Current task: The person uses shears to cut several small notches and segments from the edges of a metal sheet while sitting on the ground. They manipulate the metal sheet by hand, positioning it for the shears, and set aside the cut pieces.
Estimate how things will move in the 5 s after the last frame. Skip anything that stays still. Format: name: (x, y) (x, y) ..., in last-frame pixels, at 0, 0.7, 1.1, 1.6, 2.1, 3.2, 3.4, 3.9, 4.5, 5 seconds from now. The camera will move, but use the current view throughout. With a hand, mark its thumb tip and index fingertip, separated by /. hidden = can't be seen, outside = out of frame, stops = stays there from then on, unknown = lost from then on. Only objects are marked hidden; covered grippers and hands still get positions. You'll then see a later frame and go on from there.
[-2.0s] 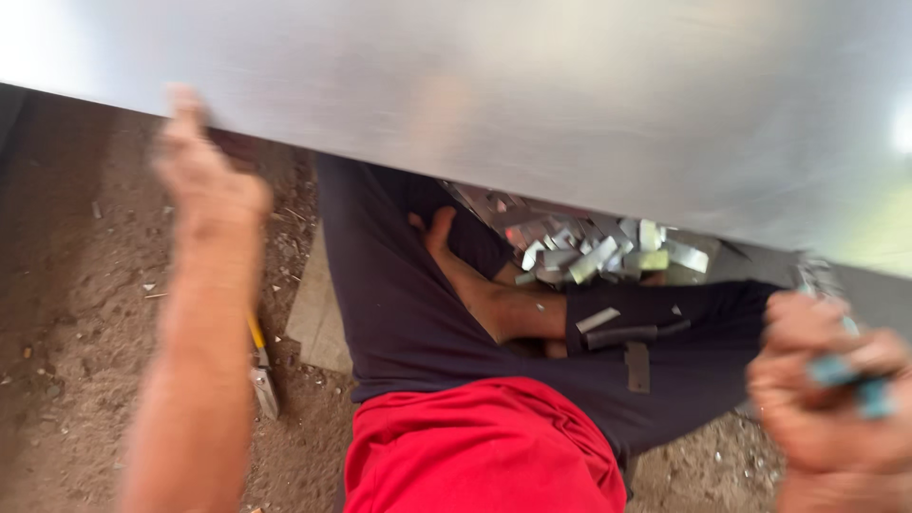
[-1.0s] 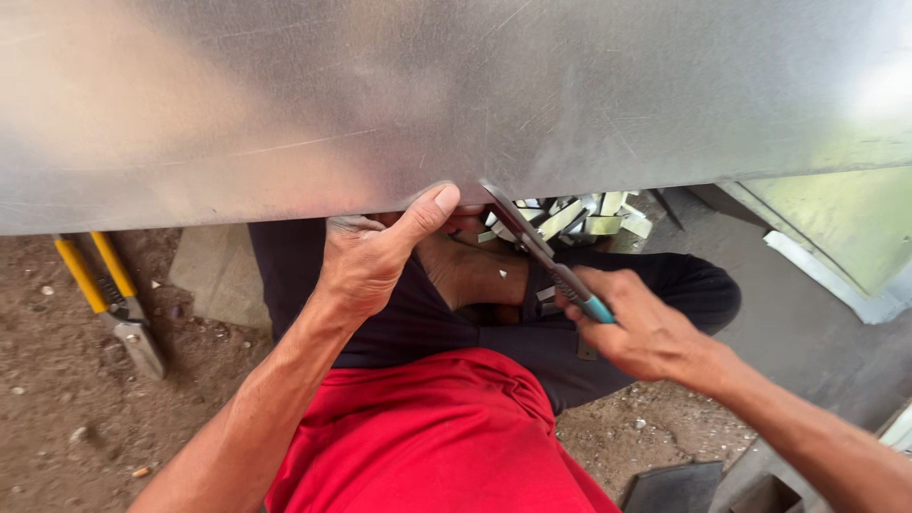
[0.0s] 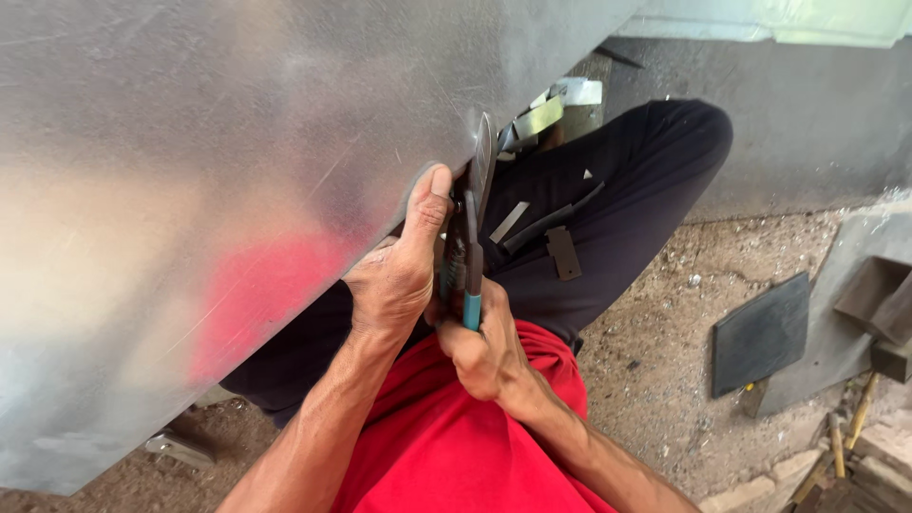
large metal sheet: (242, 171) (222, 165) (216, 174) (153, 190) (336, 114) (566, 94) (572, 97) (568, 84) (596, 91) (672, 113)
teal-handled shears: (470, 228) (542, 347) (561, 355) stops
small dark notched marking gauge: (564, 252) (564, 252) (566, 251) (567, 250) (569, 249) hidden hidden (675, 165) hidden hidden
left hand: (440, 187)/(435, 171) (478, 178)/(482, 143) (518, 263)/(488, 212) outside (250, 322)/(232, 327) (560, 253)/(553, 256) (560, 259)/(553, 266) (540, 257)/(536, 265) (543, 255)/(537, 264) (576, 256)/(563, 257)
right hand: (451, 329)/(446, 317) (581, 393)/(598, 357) (471, 266)/(468, 232) (484, 169)/(475, 163) (574, 262)/(588, 248) (701, 259)/(686, 247) (715, 237)/(706, 228) (734, 199)/(734, 171) (704, 206)/(689, 193) (703, 261)/(709, 257)

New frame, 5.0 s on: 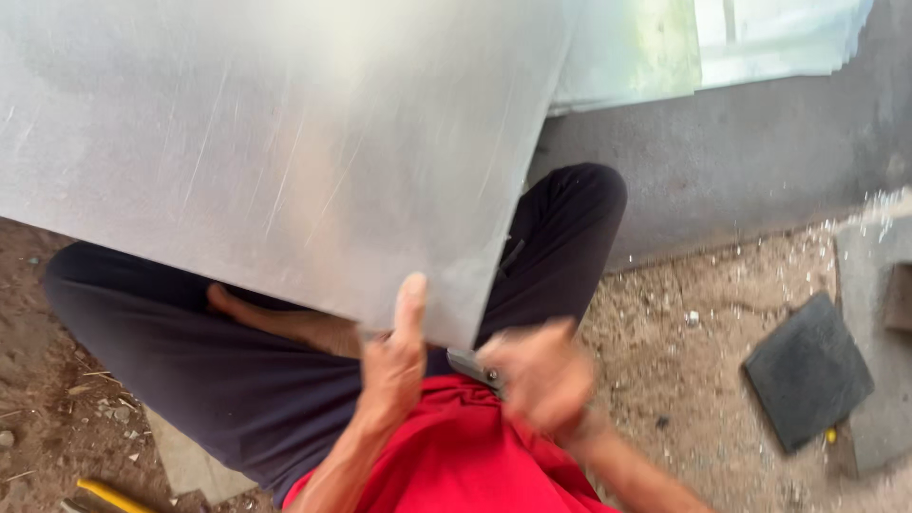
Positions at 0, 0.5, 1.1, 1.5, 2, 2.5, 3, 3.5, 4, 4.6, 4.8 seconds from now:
large metal sheet: (299, 143) (487, 151) (550, 137) (534, 119) (534, 119) (586, 117) (583, 133) (429, 145) (116, 237) (118, 223) (117, 217)
teal-handled shears: (482, 373) (482, 373) (482, 373) (482, 373) (575, 408) (545, 320) (550, 286) (527, 332) (425, 316) (389, 303) (368, 309)
small dark notched marking gauge: hidden (587, 311) (471, 272) (553, 273) stops
left hand: (420, 280)/(431, 284) (481, 233)/(562, 182) (461, 238)/(543, 190) (468, 287)/(518, 249) (505, 255)/(496, 238) (550, 218)/(557, 222) (555, 222)/(561, 220) (490, 222)/(497, 233) (249, 314)/(261, 306) (232, 316)/(256, 321) (230, 319)/(254, 323)
right hand: (552, 253)/(556, 248) (599, 312)/(603, 299) (530, 270)/(538, 260) (578, 399)/(590, 346) (608, 447)/(608, 414) (554, 396)/(523, 351) (553, 356)/(541, 347) (534, 400)/(529, 398) (480, 381)/(440, 344) (432, 357)/(421, 340) (419, 363)/(402, 344)

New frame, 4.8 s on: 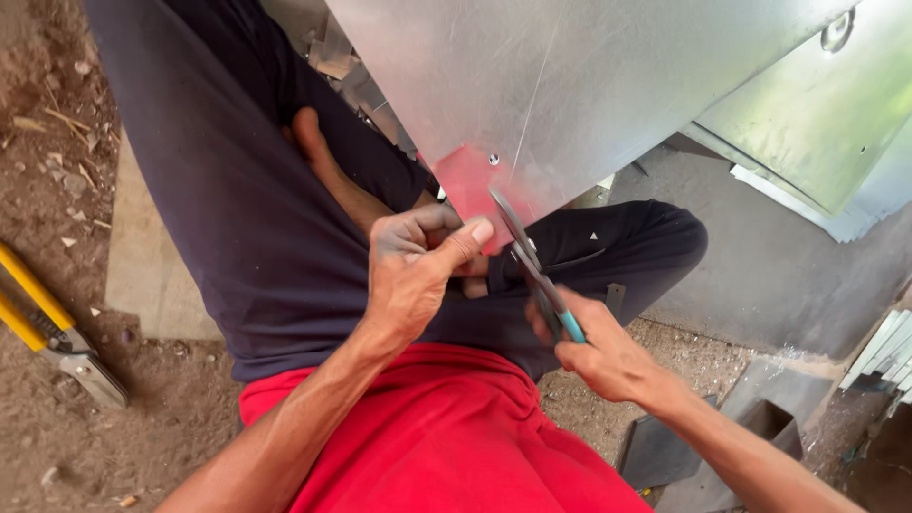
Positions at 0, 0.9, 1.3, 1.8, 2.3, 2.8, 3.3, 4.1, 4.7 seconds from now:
large metal sheet: (549, 86) (543, 38) (581, 40) (568, 41) outside outside (528, 96) (748, 190) (713, 156)
teal-handled shears: (533, 271) (550, 243) (552, 290) (604, 300) (507, 215) (504, 188) (625, 315) (723, 318) (727, 303)
rectangular metal corner offcut: hidden (502, 215) (438, 194) hidden hidden hidden hidden hidden hidden
left hand: (482, 224)/(484, 236) (517, 246)/(520, 253) (462, 195)/(442, 170) (557, 205)/(565, 212) (382, 192)/(387, 157) (328, 131)/(344, 156) (552, 253)/(545, 246) (712, 268)/(700, 263) (692, 268)/(685, 267)
right hand: (564, 346)/(544, 318) (571, 327)/(558, 310) (559, 364)/(558, 356) (591, 347)/(578, 339) (586, 274)/(540, 240) (576, 224)/(571, 220) (566, 377)/(532, 340) (614, 354)/(607, 330) (620, 324)/(603, 325)

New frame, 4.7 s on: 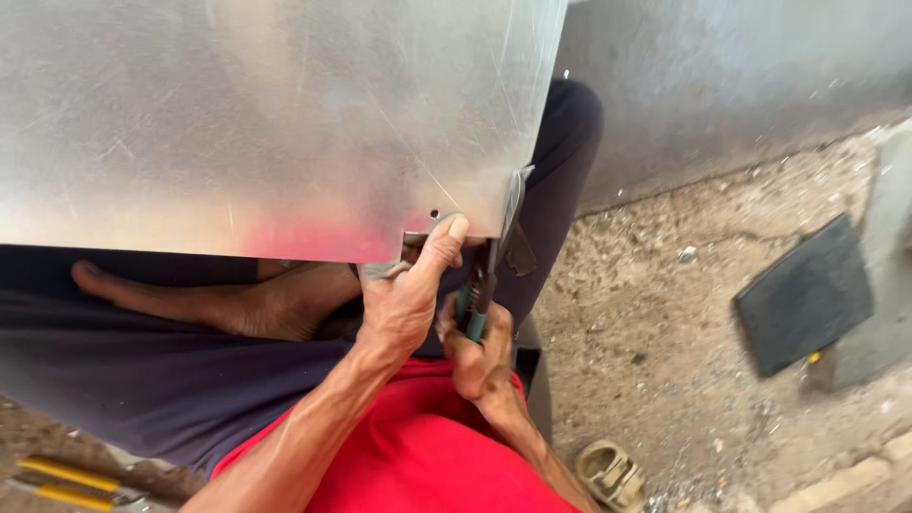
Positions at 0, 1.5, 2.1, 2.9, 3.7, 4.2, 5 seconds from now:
large metal sheet: (278, 128) outside outside outside outside outside outside
teal-handled shears: (492, 264) (242, 222) (191, 281) (183, 251) (201, 286) (201, 262) (176, 315)
left hand: (455, 231)/(457, 229) (44, 288)/(88, 256) (45, 264)/(50, 249) outside/(6, 274) (0, 286)/(16, 277) (23, 291)/(27, 281) outside/(0, 317)
right hand: (463, 316)/(453, 322) (324, 253)/(320, 234) (235, 369)/(235, 326) (250, 288)/(255, 262) (255, 365)/(242, 329) (265, 319)/(273, 292) (236, 364)/(225, 338)

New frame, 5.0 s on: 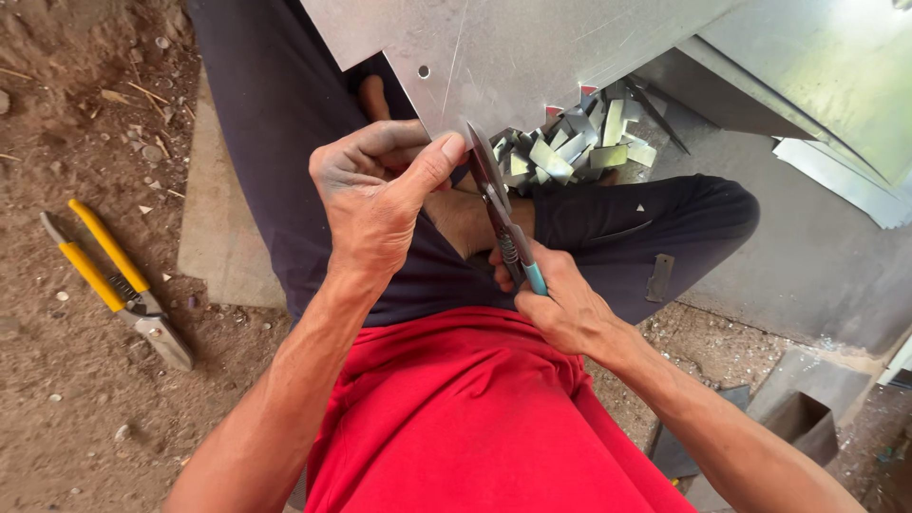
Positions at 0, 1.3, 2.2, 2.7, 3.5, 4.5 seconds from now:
large metal sheet: (506, 50) outside outside outside outside outside
teal-handled shears: (504, 221) (580, 352) stops
thin dark scriber: (616, 234) (649, 273) (622, 127) (639, 173) hidden hidden
left hand: (452, 144)/(445, 139) (578, 142)/(555, 129) (561, 256)/(544, 151) outside outside outside
right hand: (523, 295)/(501, 261) (630, 268)/(638, 248) (604, 116)/(614, 107) (638, 170)/(648, 158) (646, 166)/(604, 140) (727, 374)/(716, 373)

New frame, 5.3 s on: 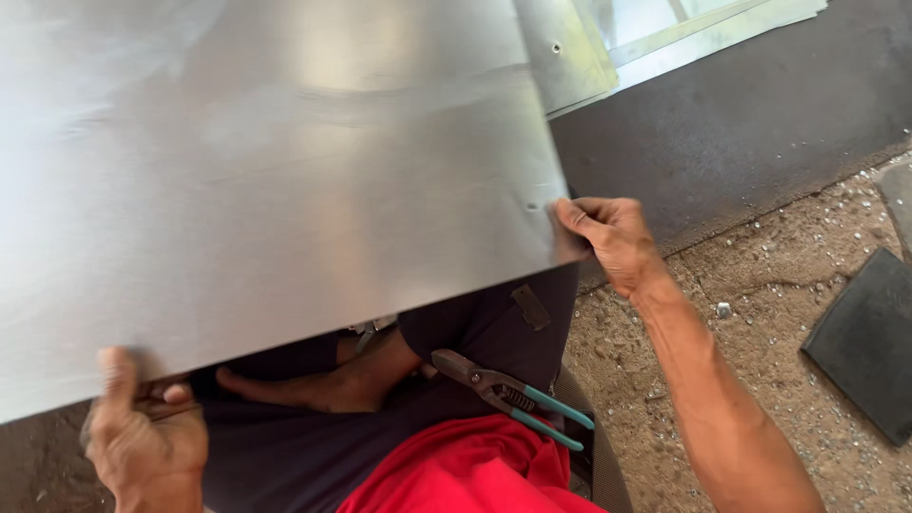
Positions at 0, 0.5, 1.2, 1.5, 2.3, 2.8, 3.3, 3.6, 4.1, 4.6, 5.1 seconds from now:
large metal sheet: (285, 164) (316, 169) (313, 174) (316, 179) (345, 185) (331, 187) (336, 189) (343, 194) (330, 196) (328, 195) (270, 260)
teal-handled shears: (506, 393) (506, 393) (506, 393) (506, 393) (506, 393) (506, 393) (506, 393) (506, 393) (506, 393) (506, 393) (542, 357)
small dark notched marking gauge: (530, 306) (584, 217) (519, 166) (556, 280) (562, 250) (552, 257) (577, 233) (590, 234) (562, 236) (538, 268) hidden
left hand: (112, 363)/(140, 361) (444, 251)/(487, 186) (438, 268)/(484, 203) (437, 265)/(487, 197) (442, 256)/(490, 195) (443, 253)/(492, 195) (447, 253)/(496, 196) (442, 253)/(498, 197) (443, 255)/(496, 199) (470, 287)/(487, 247) (380, 318)/(379, 313)
right hand: (568, 213)/(564, 237) (571, 228)/(573, 212) (542, 162)/(526, 168) (553, 284)/(554, 276) (533, 255)/(538, 247) (515, 263)/(524, 256) (579, 239)/(579, 233) (601, 246)/(589, 226) (534, 241)/(536, 243) (563, 289)/(573, 265) (580, 402)/(566, 370)

